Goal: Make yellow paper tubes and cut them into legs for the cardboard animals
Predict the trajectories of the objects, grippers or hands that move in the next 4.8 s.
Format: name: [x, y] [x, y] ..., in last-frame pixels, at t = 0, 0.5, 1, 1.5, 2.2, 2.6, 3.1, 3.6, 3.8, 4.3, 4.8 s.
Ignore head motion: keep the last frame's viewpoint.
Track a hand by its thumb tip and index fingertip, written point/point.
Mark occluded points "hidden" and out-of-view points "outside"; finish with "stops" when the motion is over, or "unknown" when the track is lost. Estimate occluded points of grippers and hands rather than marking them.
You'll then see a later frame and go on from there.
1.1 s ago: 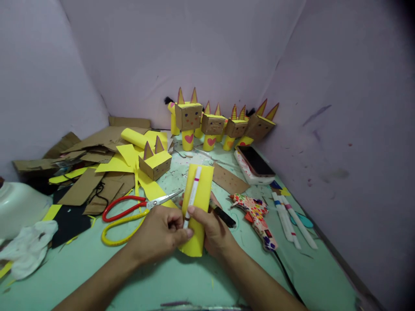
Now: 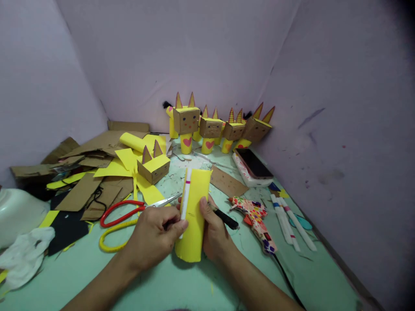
black pen: [223, 216] [223, 218] [223, 218] [222, 217] [224, 216] [221, 215] [219, 219] [218, 220] [218, 220] stops
right hand: [203, 197]/[192, 199] [200, 199]/[194, 202] [201, 198]/[193, 201] [201, 198]/[194, 200] [203, 196]/[194, 197] [198, 199]/[191, 198] [195, 204]/[192, 200] [197, 204]/[191, 194] [198, 205]/[191, 191] [189, 219]/[192, 195] [187, 223]/[191, 195]

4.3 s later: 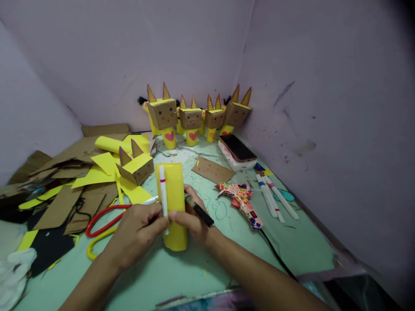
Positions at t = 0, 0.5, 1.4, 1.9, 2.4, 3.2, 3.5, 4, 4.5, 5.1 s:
yellow paper tube: [172, 206] [173, 206] [184, 195] [193, 188] [190, 190] stops
white marker with magenta band: [163, 196] [165, 196] [166, 197] [176, 213] stops
black pen: [200, 211] [200, 212] [214, 197] [223, 190] [220, 192] stops
left hand: [170, 214]/[156, 229] [171, 215]/[155, 230] [166, 222]/[149, 238] [167, 238]/[153, 250] [168, 238]/[154, 249] stops
right hand: [170, 214]/[173, 189] [169, 218]/[173, 190] [184, 198]/[185, 181] [193, 189]/[191, 172] [190, 191]/[187, 178] [189, 192]/[187, 183] [189, 192]/[188, 185] [190, 193]/[189, 183] [191, 192]/[190, 182] [192, 191]/[190, 179]

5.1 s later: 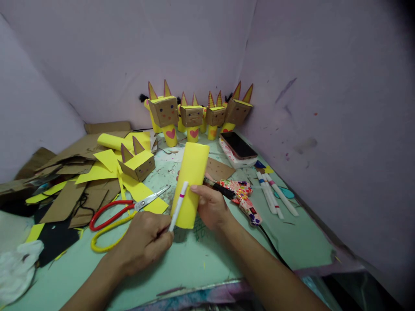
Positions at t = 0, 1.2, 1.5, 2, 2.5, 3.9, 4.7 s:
yellow paper tube: [190, 186] [192, 184] [192, 184] [191, 185] [185, 192] [167, 209] [156, 202]
white marker with magenta band: [178, 206] [179, 206] [178, 206] [178, 207] [150, 187] hidden hidden
black pen: [219, 188] [220, 187] [221, 188] [220, 188] hidden [195, 198] [190, 160]
left hand: [171, 231]/[158, 242] [171, 231]/[158, 240] [171, 232]/[158, 241] [170, 231]/[158, 240] [150, 206]/[142, 220] [163, 202]/[171, 198] [148, 189]/[151, 205]
right hand: [192, 187]/[190, 175] [192, 186]/[188, 174] [192, 186]/[189, 174] [192, 187]/[189, 177] [188, 189]/[184, 176] [169, 204]/[173, 178] [192, 154]/[194, 149]

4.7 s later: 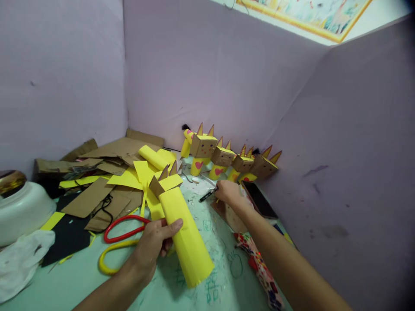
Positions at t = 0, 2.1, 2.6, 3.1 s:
yellow paper tube: [185, 235] [213, 225] [218, 228] [205, 242]
black pen: [209, 194] [227, 190] stops
scissors with red and yellow handles: [133, 238] hidden [171, 222] [182, 225]
right hand: [215, 190]/[217, 186] [214, 229]/[210, 225] [220, 236]/[212, 225] [203, 247]/[197, 239]

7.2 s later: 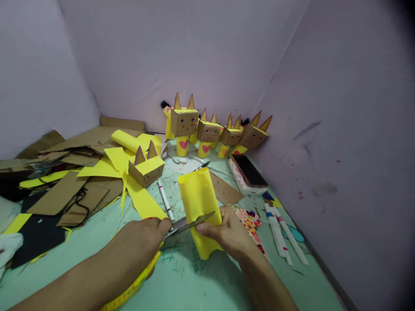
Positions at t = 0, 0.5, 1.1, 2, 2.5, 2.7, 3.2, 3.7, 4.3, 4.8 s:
yellow paper tube: [201, 213] [200, 217] [191, 220] [188, 221] [187, 221] [185, 224] [182, 226] [182, 227] [181, 230] [175, 236]
scissors with red and yellow handles: [162, 239] [158, 243] [150, 247] [147, 253] [146, 256] [143, 262] [146, 263] [145, 265] [149, 268] [148, 271]
left hand: [151, 245]/[165, 237] [147, 251]/[162, 247] [135, 262]/[161, 239] [130, 269]/[150, 255] [132, 265]/[153, 246] [133, 272]/[154, 250] [130, 269]/[158, 239] [132, 277]/[155, 254] [136, 272]/[157, 262] [138, 274]/[168, 255]
right hand: [193, 229]/[195, 229] [191, 233]/[193, 232] [189, 231]/[190, 229] [189, 234]/[190, 232] [187, 233]/[185, 229] [182, 237]/[185, 234] [183, 236]/[182, 237] [180, 238]/[181, 236] [179, 242]/[178, 239] [177, 249]/[174, 246]

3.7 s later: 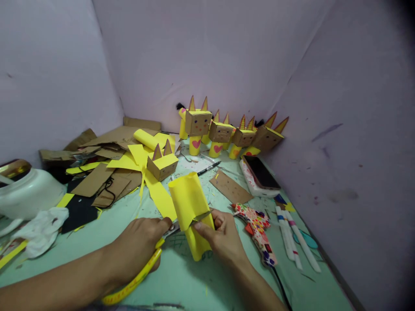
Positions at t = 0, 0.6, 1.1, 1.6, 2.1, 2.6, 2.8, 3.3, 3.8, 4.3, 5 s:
yellow paper tube: [193, 216] [192, 218] [187, 222] [185, 224] [192, 221] [197, 244] [200, 227] [208, 207] [203, 228] [196, 234] [213, 205]
short yellow paper tube piece: hidden hidden hidden hidden hidden [167, 202] [167, 202] [167, 202] [167, 202] [167, 202] [188, 199]
scissors with red and yellow handles: [162, 239] [166, 240] [166, 241] [168, 243] [170, 233] [169, 231] [160, 214] [141, 208] [133, 206] [124, 205] [124, 205]
left hand: [150, 252]/[168, 238] [153, 249]/[170, 244] [155, 249]/[179, 239] [155, 251]/[177, 240] [161, 243]/[176, 241] [172, 232]/[167, 237] [154, 216]/[156, 218] [147, 207]/[150, 204] [138, 206]/[140, 195] [152, 216]/[186, 194] [192, 217]/[191, 194]
right hand: [191, 224]/[192, 224] [190, 228]/[189, 226] [188, 233]/[186, 231] [189, 235]/[181, 229] [189, 228]/[199, 230] [186, 232]/[190, 232] [196, 215]/[193, 211] [204, 205]/[207, 195] [205, 254]/[200, 200] [196, 253]/[180, 219] [202, 216]/[208, 194]

